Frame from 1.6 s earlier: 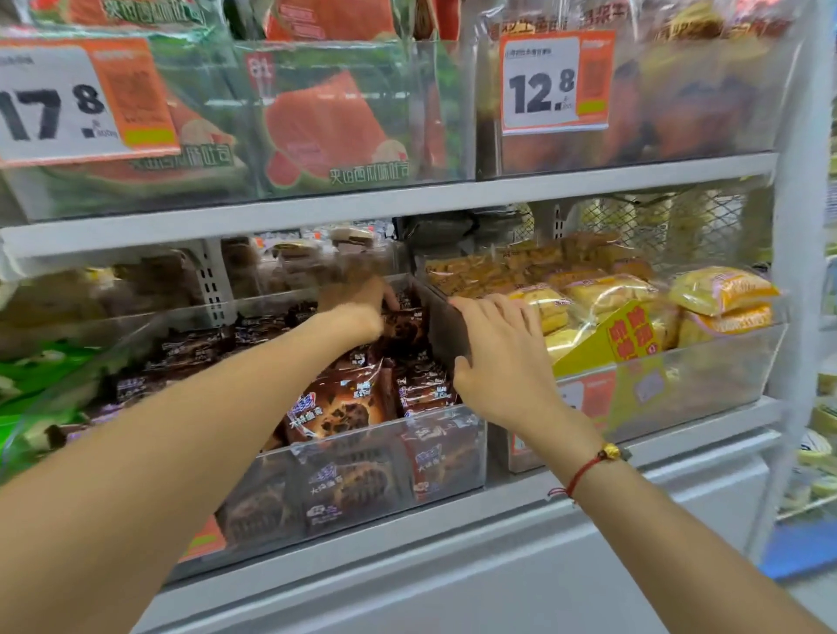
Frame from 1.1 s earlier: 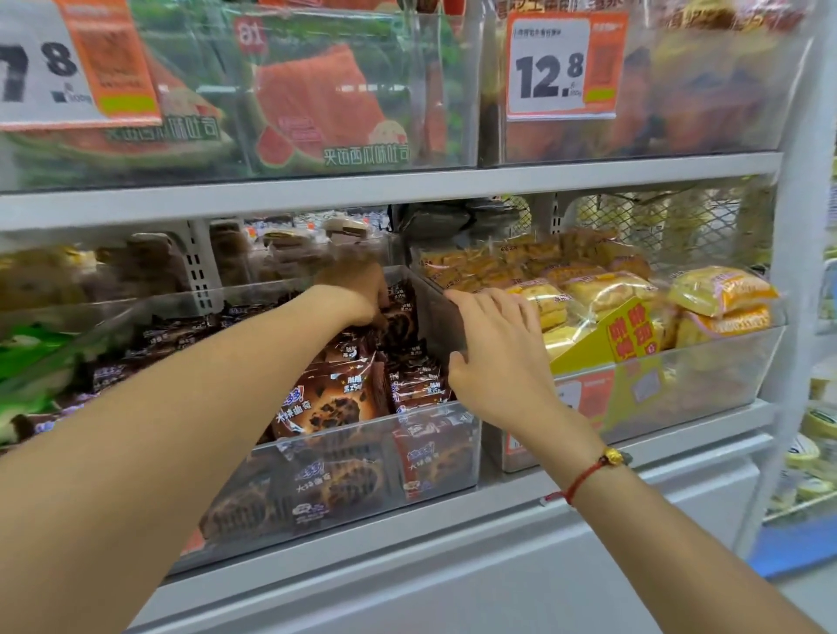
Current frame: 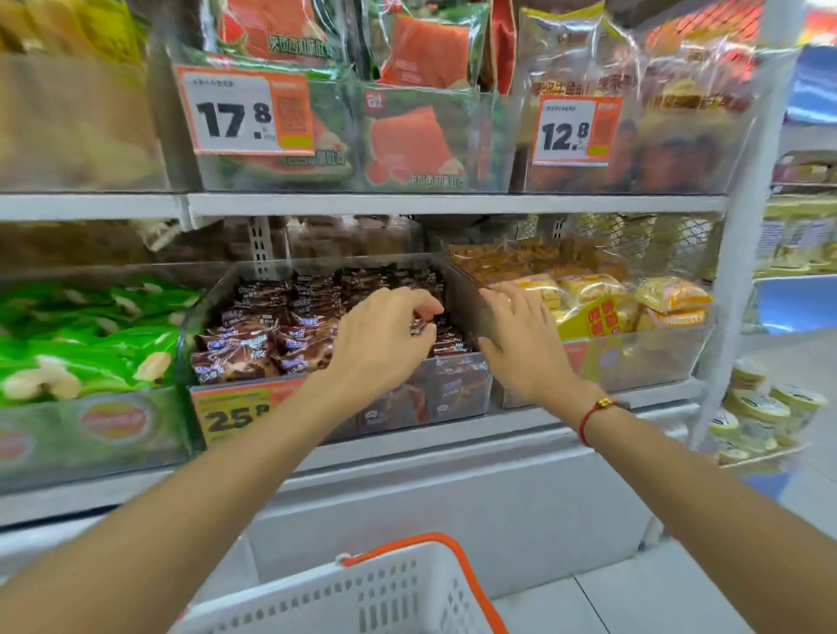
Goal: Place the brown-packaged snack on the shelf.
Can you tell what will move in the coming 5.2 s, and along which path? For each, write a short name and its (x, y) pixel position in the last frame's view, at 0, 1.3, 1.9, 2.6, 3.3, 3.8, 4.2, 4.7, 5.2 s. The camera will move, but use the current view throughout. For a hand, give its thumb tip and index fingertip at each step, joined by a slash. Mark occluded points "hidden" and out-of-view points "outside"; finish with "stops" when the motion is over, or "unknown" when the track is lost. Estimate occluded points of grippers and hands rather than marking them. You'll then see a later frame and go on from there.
brown cookie packet: hidden outside outside (428, 313) (431, 292) (432, 300) (431, 302) (433, 297) hidden
left hand: (434, 319)/(448, 303) outside (333, 620)/outside (419, 316)/(412, 312) (425, 296)/(413, 277) (425, 302)/(417, 291) (416, 298)/(419, 290) (426, 286)/(427, 260) (383, 550)/(394, 527)
right hand: (482, 339)/(483, 289) outside (389, 615)/(382, 613) (469, 279)/(456, 290) (480, 319)/(478, 274) (478, 321)/(475, 276) (477, 318)/(476, 273) (478, 328)/(476, 273) (480, 572)/(458, 578)

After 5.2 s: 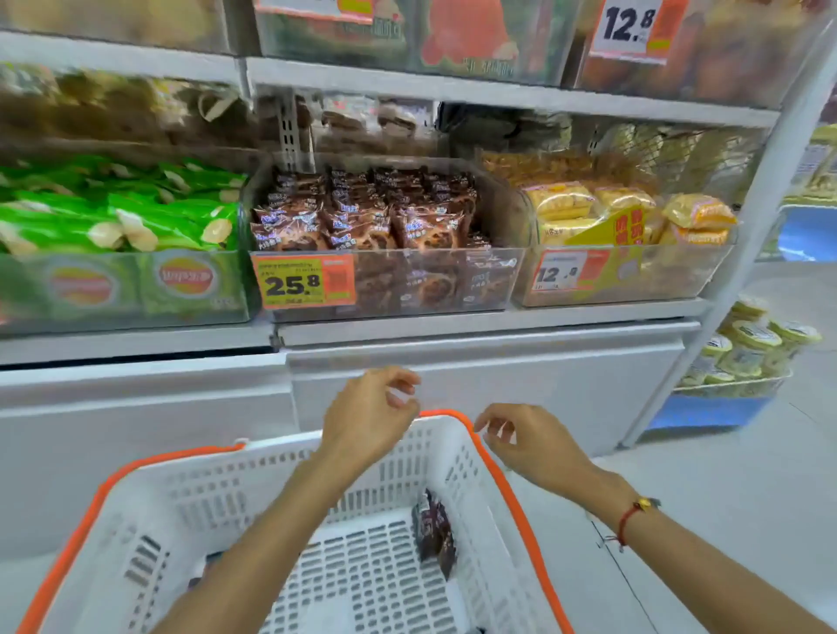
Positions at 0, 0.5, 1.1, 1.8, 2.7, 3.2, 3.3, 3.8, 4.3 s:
brown cookie packet: hidden outside (388, 613) (425, 364) (470, 171) (470, 190) (462, 200) (468, 219) (474, 217)
left hand: (414, 402)/(424, 385) outside (376, 572)/(379, 592) (417, 366)/(414, 366) (470, 179)/(460, 181) (472, 191)/(447, 169) (460, 199)/(443, 179) (464, 214)/(464, 198) (468, 195)/(472, 187)
right hand: (489, 429)/(471, 431) outside (404, 584)/(397, 588) (438, 330)/(434, 320) (515, 189)/(530, 160) (511, 237)/(518, 181) stops

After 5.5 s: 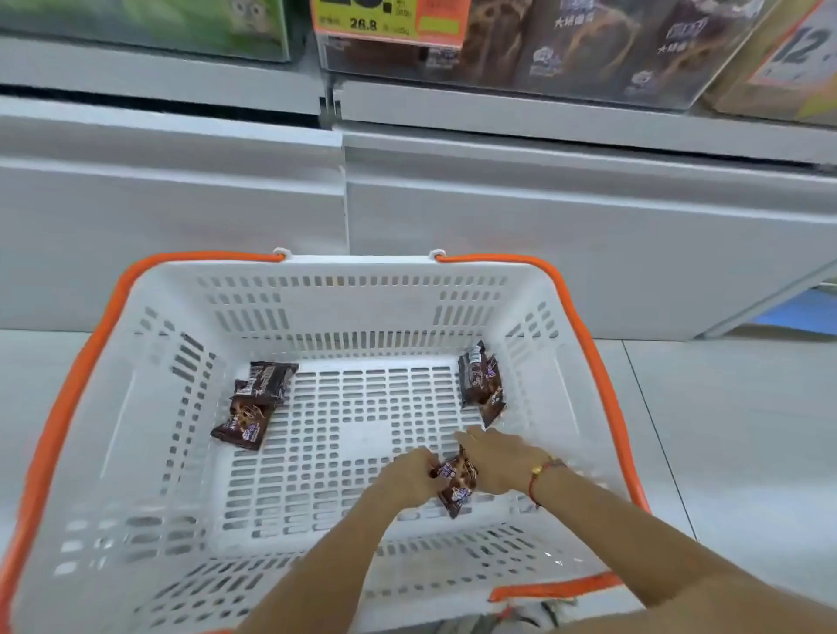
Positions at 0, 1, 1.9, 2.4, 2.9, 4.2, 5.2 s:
brown cookie packet: (455, 481) (541, 176) outside outside outside outside hidden
left hand: (449, 475)/(441, 480) (485, 170)/(491, 165) outside outside outside (614, 139)/(637, 128) (467, 400)/(459, 378)
right hand: (481, 470)/(460, 436) (599, 145)/(571, 150) outside outside outside (693, 162)/(668, 152) (471, 361)/(470, 365)

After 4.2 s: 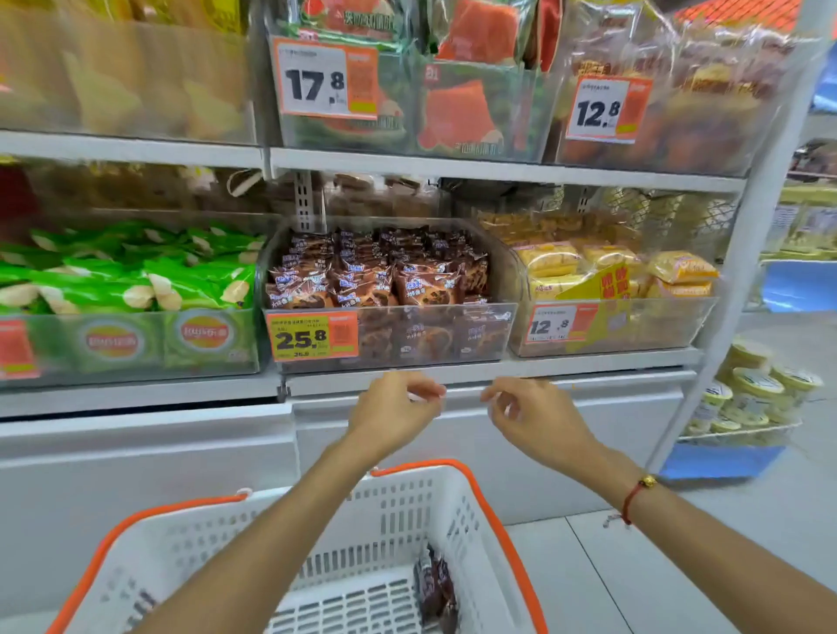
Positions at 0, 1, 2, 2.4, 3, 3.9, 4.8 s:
brown cookie packet: (426, 586) (416, 587) (398, 420) (409, 338) (480, 240) (465, 275) hidden
left hand: (442, 400)/(451, 394) (425, 620)/(416, 595) (400, 383)/(409, 395) (410, 328)/(410, 317) (361, 294)/(361, 284) (362, 291)/(363, 282) (196, 519)/(209, 510)
right hand: (492, 403)/(479, 398) (422, 571)/(420, 576) (410, 386)/(409, 352) (429, 336)/(425, 308) (482, 235)/(490, 223) (476, 276)/(457, 260) (277, 552)/(267, 553)

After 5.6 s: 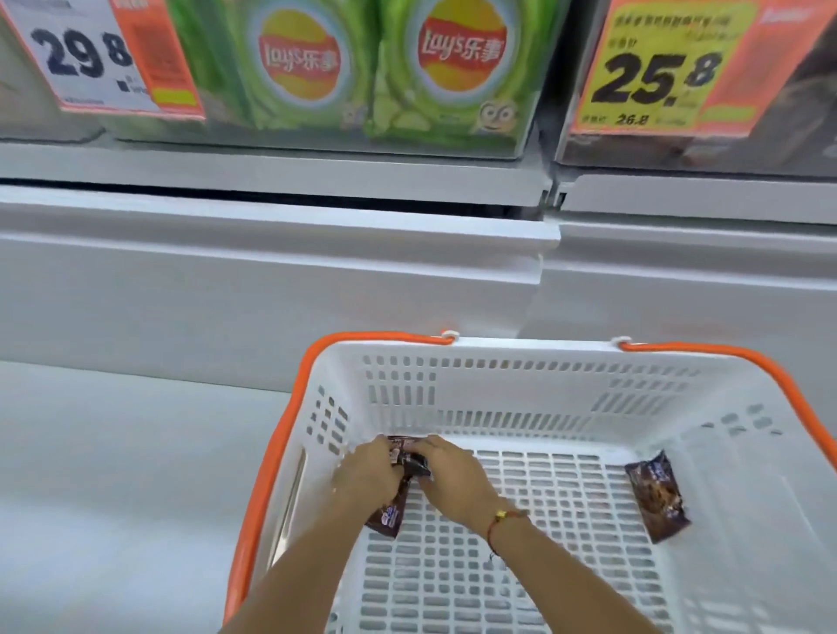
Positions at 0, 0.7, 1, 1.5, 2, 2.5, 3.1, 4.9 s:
brown cookie packet: (409, 459) (619, 292) outside outside outside outside outside hidden
brown cookie packet: (387, 512) (387, 512) (387, 512) hidden hidden hidden hidden (431, 445)
left hand: (401, 464)/(389, 452) (597, 293)/(576, 271) outside/(727, 167) outside outside outside outside (417, 456)/(416, 462)
right hand: (424, 469)/(403, 445) (657, 269)/(628, 273) outside outside outside outside outside (430, 431)/(430, 419)

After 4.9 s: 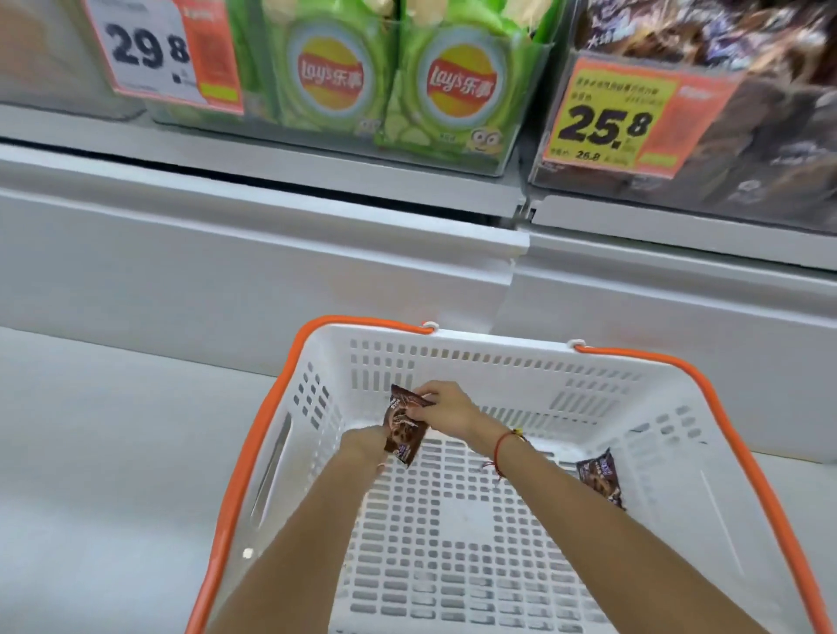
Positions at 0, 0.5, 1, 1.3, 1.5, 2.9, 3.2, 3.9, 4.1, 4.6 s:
brown cookie packet: (600, 478) (600, 478) hidden hidden hidden hidden hidden (606, 492) (599, 497) (607, 418)
brown cookie packet: (405, 424) (558, 305) outside outside outside outside stops
left hand: (392, 433)/(392, 435) (524, 266)/(509, 269) outside/(802, 4) outside outside (724, 50)/outside (784, 70)/outside (577, 488)/(583, 497) (586, 487)/(600, 500) (595, 409)/(600, 418)
right hand: (406, 412)/(406, 402) (543, 288)/(542, 276) outside/(821, 75) outside outside outside outside (622, 477)/(610, 456) (607, 469)/(592, 453) (633, 427)/(603, 359)

